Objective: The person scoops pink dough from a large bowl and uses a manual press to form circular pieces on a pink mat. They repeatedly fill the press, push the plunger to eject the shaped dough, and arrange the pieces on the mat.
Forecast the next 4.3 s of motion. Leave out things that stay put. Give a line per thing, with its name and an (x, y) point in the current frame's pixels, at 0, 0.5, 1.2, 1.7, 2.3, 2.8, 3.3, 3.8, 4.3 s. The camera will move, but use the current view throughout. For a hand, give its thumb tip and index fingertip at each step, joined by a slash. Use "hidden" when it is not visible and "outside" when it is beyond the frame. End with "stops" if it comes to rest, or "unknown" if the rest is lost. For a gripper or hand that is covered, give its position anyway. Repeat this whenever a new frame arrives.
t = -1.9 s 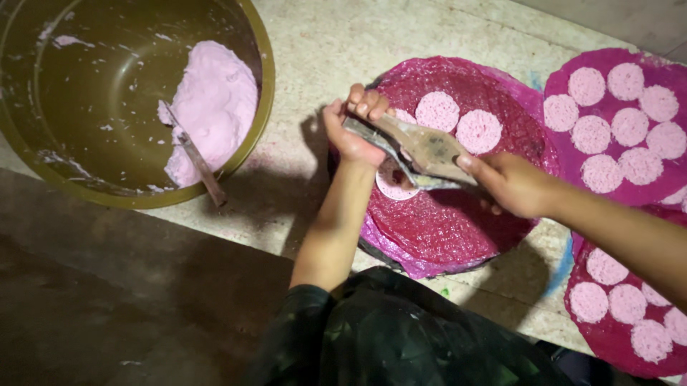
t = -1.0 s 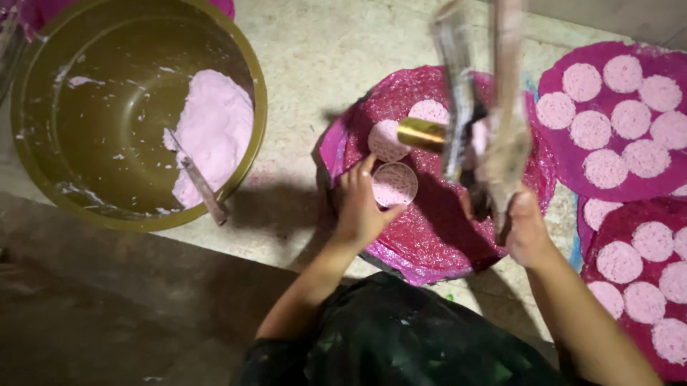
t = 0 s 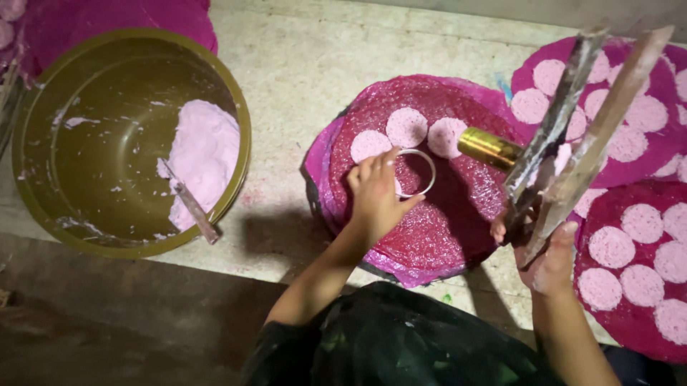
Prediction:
wooden dough press with brass barrel and plunger: (553, 166) (560, 176) (417, 149) (422, 136) (475, 101) (371, 381) (320, 300) (292, 212) (65, 215)
wooden-handled spatula knife: (189, 202) (189, 202) (189, 202) (189, 202) (189, 202) (189, 202) (189, 202) (189, 202) (192, 156)
left hand: (421, 200)/(393, 149) (428, 170)/(410, 146) (343, 100)/(353, 115) (351, 82)/(359, 100) (427, 115)/(428, 91) (376, 375)/(395, 361) (293, 306)/(310, 286) (300, 254)/(308, 255) (109, 221)/(105, 216)
right hand: (580, 227)/(523, 197) (589, 229)/(528, 216) (453, 153)/(468, 178) (456, 143)/(469, 156) (520, 119)/(527, 132) outside/(443, 342) outside/(529, 356) (390, 176)/(378, 129) (217, 175)/(216, 156)

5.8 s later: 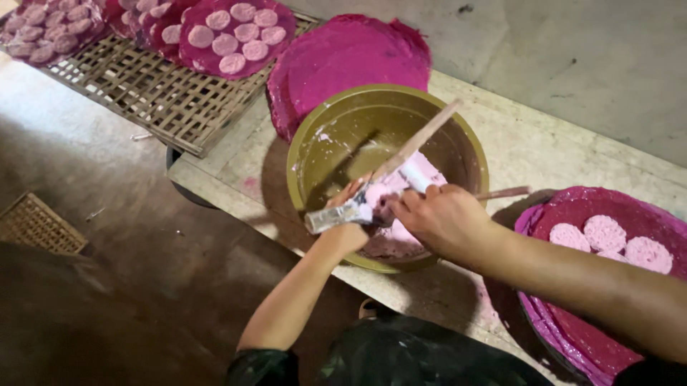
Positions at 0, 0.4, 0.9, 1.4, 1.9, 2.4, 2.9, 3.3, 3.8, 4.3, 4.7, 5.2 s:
wooden dough press with brass barrel and plunger: (367, 198) (356, 169) (362, 156) (385, 190) (364, 196) (357, 193) (342, 174) (341, 161) (324, 131) (620, 296) outside outside
wooden-handled spatula knife: (472, 197) (399, 183) (416, 206) (482, 192) (455, 192) (453, 197) (429, 188) (420, 206) (426, 245) (416, 230) stops
left hand: (381, 211)/(375, 182) (362, 180)/(352, 160) (372, 168)/(352, 129) (386, 197)/(385, 166) (373, 198)/(374, 190) (369, 203)/(374, 175) (357, 183)/(350, 163) (359, 174)/(348, 142) (349, 156)/(338, 133) (552, 324)/(570, 295) outside/(674, 372) outside
right hand: (428, 208)/(403, 191) (426, 215)/(406, 180) (418, 216)/(416, 194) (430, 207)/(426, 206) (463, 205)/(446, 188) (461, 213)/(440, 197) (448, 209)/(435, 179) (429, 220)/(418, 204) (425, 244)/(409, 219) outside outside outside

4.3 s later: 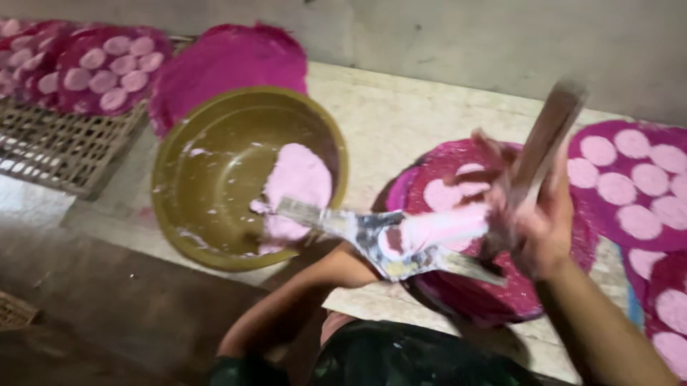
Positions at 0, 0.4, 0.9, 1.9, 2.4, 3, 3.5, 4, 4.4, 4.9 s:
wooden dough press with brass barrel and plunger: (429, 234) (519, 305) (551, 212) (522, 188) (567, 197) (640, 243) (646, 251) (647, 254) (656, 254) (642, 237)
white ring mold: (482, 215) (482, 215) (482, 215) (482, 215) (487, 217) (497, 213) (493, 214) (505, 212) (535, 257) (486, 224)
left hand: (408, 273)/(424, 243) (509, 321)/(522, 288) (474, 146)/(524, 114) (455, 128)/(485, 132) (467, 226)/(472, 213) (473, 234)/(472, 204) (485, 242)/(459, 194) (490, 241)/(465, 193) (494, 292)/(470, 233) (400, 250)/(381, 218)
right hand: (508, 216)/(507, 141) (558, 319)/(569, 273) (613, 229)/(566, 253) (572, 207)/(552, 238) (613, 223)/(557, 236) (683, 296)/(607, 247) (682, 305)/(606, 262) (682, 306)/(610, 258) outside/(617, 262) outside/(601, 249)

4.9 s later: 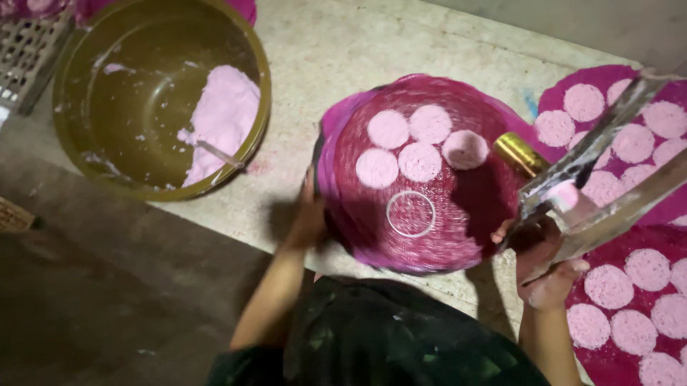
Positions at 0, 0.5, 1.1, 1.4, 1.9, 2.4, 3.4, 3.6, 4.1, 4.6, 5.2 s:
wooden dough press with brass barrel and plunger: (567, 204) (548, 214) (561, 233) (570, 238) (562, 223) (552, 213) (391, 139) (382, 145) (391, 134) (397, 143) (377, 134)
white ring mold: (410, 213) (410, 213) (410, 213) (410, 213) (410, 213) (385, 175) (376, 166) stops
round tray stacked with dark pink mats: (423, 175) (416, 173) (427, 151) (427, 156) (424, 163) stops
left hand: (333, 193)/(318, 158) (330, 139)/(325, 120) (366, 208)/(384, 178) (362, 214)/(383, 187) (356, 215)/(354, 192) (369, 164)/(365, 159) (301, 82)/(321, 85) (297, 90)/(314, 95) (312, 72)/(327, 81) (321, 88)/(336, 94) (308, 73)/(333, 80)
right hand: (588, 269)/(528, 212) (566, 284)/(516, 223) (560, 301)/(515, 247) (569, 305)/(532, 243) (574, 290)/(525, 233) (559, 281)/(518, 218) (434, 150)/(446, 189) (419, 157)/(439, 195) (421, 151)/(435, 169) (429, 154)/(442, 178) (419, 155)/(426, 173)

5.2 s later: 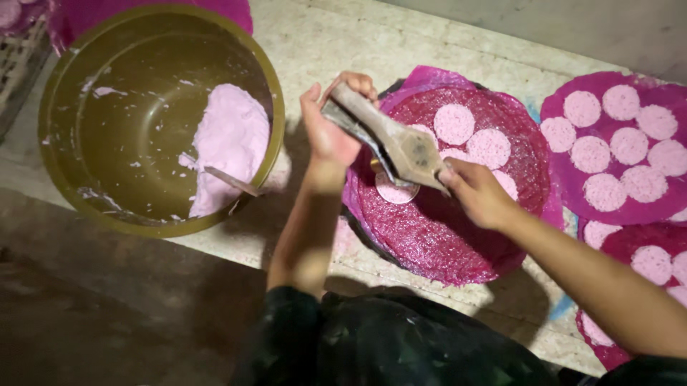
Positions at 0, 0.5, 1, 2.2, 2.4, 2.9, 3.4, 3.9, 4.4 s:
wooden dough press with brass barrel and plunger: (399, 152) (512, 175) (546, 190) (461, 197) (440, 191) (449, 186) (444, 201) (425, 209) (255, 356)
white ring mold: (397, 183) (395, 182) (396, 178) (430, 211) stops
left hand: (329, 94)/(355, 100) (402, 211)/(386, 154) (401, 206)/(384, 151) (392, 126)/(407, 140) (372, 130)/(382, 146) (384, 135)/(390, 152) (382, 147)/(386, 165) (445, 233)/(458, 206) (236, 341)/(263, 324)
right hand: (442, 171)/(445, 187) (543, 230)/(496, 209) (575, 248)/(528, 215) (502, 207)/(504, 246) (478, 198)/(486, 226) (485, 198)/(500, 212) (479, 205)/(490, 229) (504, 260)/(527, 224) outside/(303, 343)

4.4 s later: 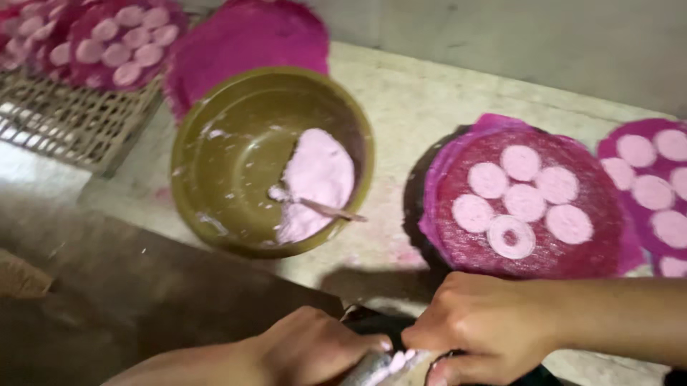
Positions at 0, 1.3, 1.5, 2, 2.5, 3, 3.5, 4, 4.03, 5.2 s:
wooden dough press with brass barrel and plunger: (392, 368) (210, 212) (210, 212) (213, 208) (245, 199) (252, 193) (226, 170) (243, 156) (246, 155) (249, 192)
wooden-handled spatula knife: (323, 208) (350, 215) (336, 220) (327, 221) (317, 181) (316, 185) (304, 167) (321, 169) (319, 175) (330, 186)
left hand: (359, 357)/(379, 343) (235, 194)/(224, 176) (237, 195)/(221, 175) (241, 194)/(216, 168) (253, 200)/(229, 166) (269, 203)/(261, 178) (253, 178)/(250, 163) (258, 169)/(203, 127) (261, 167)/(198, 125) (266, 200)/(266, 181)
right hand: outside/(449, 352) (364, 216)/(362, 216) (328, 227)/(324, 221) (321, 227)/(324, 222) (317, 191)/(318, 180) (341, 205)/(306, 184) (329, 191)/(310, 165) (329, 188)/(318, 165) (325, 190)/(315, 166) (334, 191)/(317, 181)

